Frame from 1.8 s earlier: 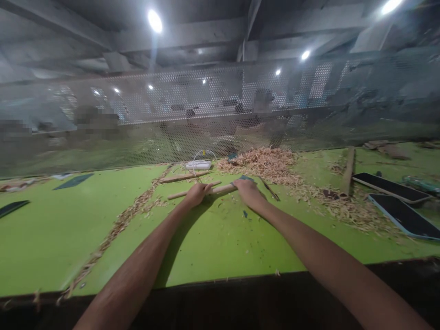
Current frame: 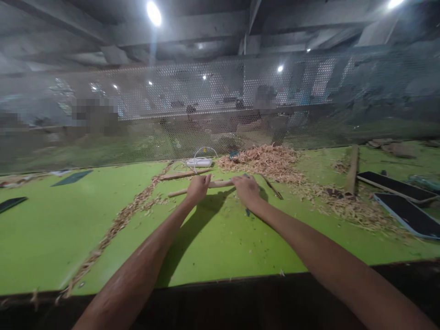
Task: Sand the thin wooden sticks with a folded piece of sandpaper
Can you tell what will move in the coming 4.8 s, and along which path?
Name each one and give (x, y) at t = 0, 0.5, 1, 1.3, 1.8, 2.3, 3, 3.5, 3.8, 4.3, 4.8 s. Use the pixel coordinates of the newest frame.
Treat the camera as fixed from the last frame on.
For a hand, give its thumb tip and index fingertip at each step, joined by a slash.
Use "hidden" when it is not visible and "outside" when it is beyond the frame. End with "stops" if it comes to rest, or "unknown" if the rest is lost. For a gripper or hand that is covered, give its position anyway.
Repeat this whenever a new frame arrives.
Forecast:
thin wooden stick: (221, 184) (220, 184) (220, 185) (220, 184) (219, 185) (220, 186) (226, 182) (228, 192) (225, 181) (216, 182) (213, 175)
folded piece of sandpaper: (246, 178) (241, 178) (234, 177) (237, 176) (230, 178) (233, 178) (252, 174) (232, 183) (244, 174) (242, 176) (241, 184)
left hand: (210, 175)/(206, 187) (211, 174)/(212, 188) (210, 176)/(210, 189) (209, 173)/(211, 186) (212, 176)/(213, 189) (214, 178)/(214, 191) (210, 179)/(210, 181) (224, 194)/(225, 195) (215, 188)/(217, 186) (204, 185)/(202, 188) (202, 181)/(202, 180)
right hand: (237, 182)/(230, 183) (234, 183)/(226, 183) (232, 185)/(221, 182) (232, 183)/(223, 182) (228, 186)/(213, 184) (230, 187)/(218, 184) (249, 178)/(243, 177) (234, 182)/(226, 180) (245, 177)/(236, 171) (247, 177)/(241, 174) (247, 175)/(244, 170)

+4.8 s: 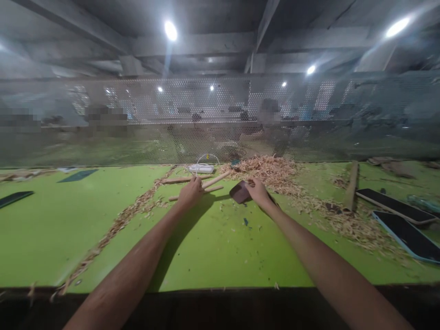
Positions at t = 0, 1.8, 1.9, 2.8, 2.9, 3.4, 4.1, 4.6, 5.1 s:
thin wooden stick: (213, 182) (234, 195) (233, 195) (245, 174) (248, 171) (227, 191) (231, 191) (234, 192) (230, 195)
left hand: (202, 187)/(202, 186) (228, 195)/(229, 197) (227, 194)/(228, 196) (210, 176)/(210, 187) (201, 167)/(216, 174) (213, 166)/(228, 172) (223, 190)/(223, 189) (229, 194)/(229, 194) (237, 192)/(229, 204)
right hand: (247, 184)/(244, 179) (235, 203)/(234, 203) (234, 200)/(234, 202) (255, 181)/(253, 181) (250, 178)/(249, 179) (235, 190)/(235, 192) (236, 191)/(237, 193) (236, 188)/(236, 192) (232, 187)/(231, 186)

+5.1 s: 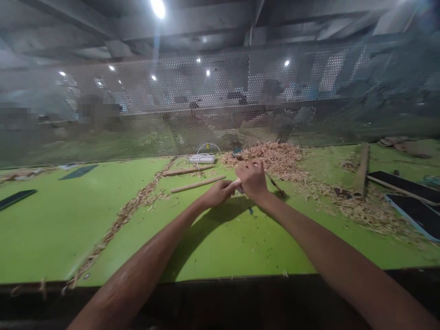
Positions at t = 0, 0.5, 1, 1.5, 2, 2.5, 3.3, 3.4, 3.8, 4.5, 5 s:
thin wooden stick: (234, 184) (228, 170) (232, 176) (226, 179) (226, 183) (222, 186) (224, 185) (223, 185) (222, 187) (225, 183) (225, 184)
folded piece of sandpaper: (244, 184) (244, 184) (250, 178) (236, 172) (238, 173) (236, 176) (235, 176) (234, 178) (234, 177) (236, 175) (238, 176)
left hand: (242, 181)/(233, 193) (227, 181)/(228, 182) (231, 185)/(231, 186) (228, 188)/(230, 186) (224, 191)/(223, 193) (229, 192)/(219, 192) (225, 193)/(218, 192) (225, 194)/(218, 193) (227, 193)/(217, 191) (224, 192)/(218, 188) (224, 192)/(218, 188)
right hand: (236, 177)/(235, 176) (248, 177)/(250, 169) (252, 171)/(251, 163) (234, 177)/(226, 175) (234, 181)/(224, 182) (234, 182)/(219, 183) (231, 182)/(221, 181) (231, 182)/(221, 181) (229, 182)/(219, 183) (237, 183)/(224, 180) (240, 182)/(224, 178)

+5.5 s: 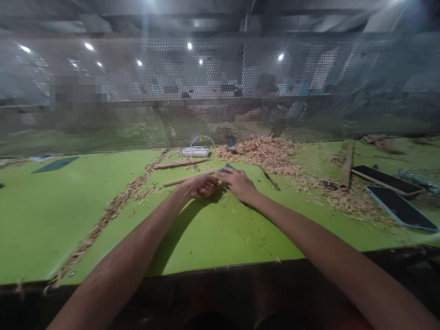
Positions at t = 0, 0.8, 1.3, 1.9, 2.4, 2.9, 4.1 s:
folded piece of sandpaper: (226, 170) (227, 169) (225, 171) hidden hidden hidden (236, 166)
left hand: (218, 184)/(211, 180) (220, 188)/(217, 185) (220, 188)/(217, 185) (220, 188)/(217, 187) (215, 178)/(209, 183) (214, 178)/(213, 180) (216, 177)/(212, 188)
right hand: (231, 178)/(214, 174) (230, 179)/(214, 173) (230, 178)/(214, 174) (230, 175)/(218, 175) (230, 172)/(218, 171) (234, 172)/(218, 170) (237, 171)/(225, 169)

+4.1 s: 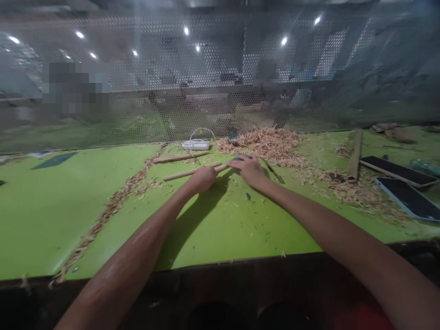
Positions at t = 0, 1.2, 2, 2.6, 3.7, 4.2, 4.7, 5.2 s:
folded piece of sandpaper: (238, 159) (232, 162) (240, 160) (230, 162) (231, 164) (234, 165) (225, 172) (229, 169)
right hand: (239, 165)/(226, 163) (232, 168)/(221, 167) (237, 166)/(222, 163) (233, 166)/(219, 164) (237, 167)/(225, 160) (235, 169)/(225, 167) (230, 172)/(218, 169) (233, 173)/(221, 166)

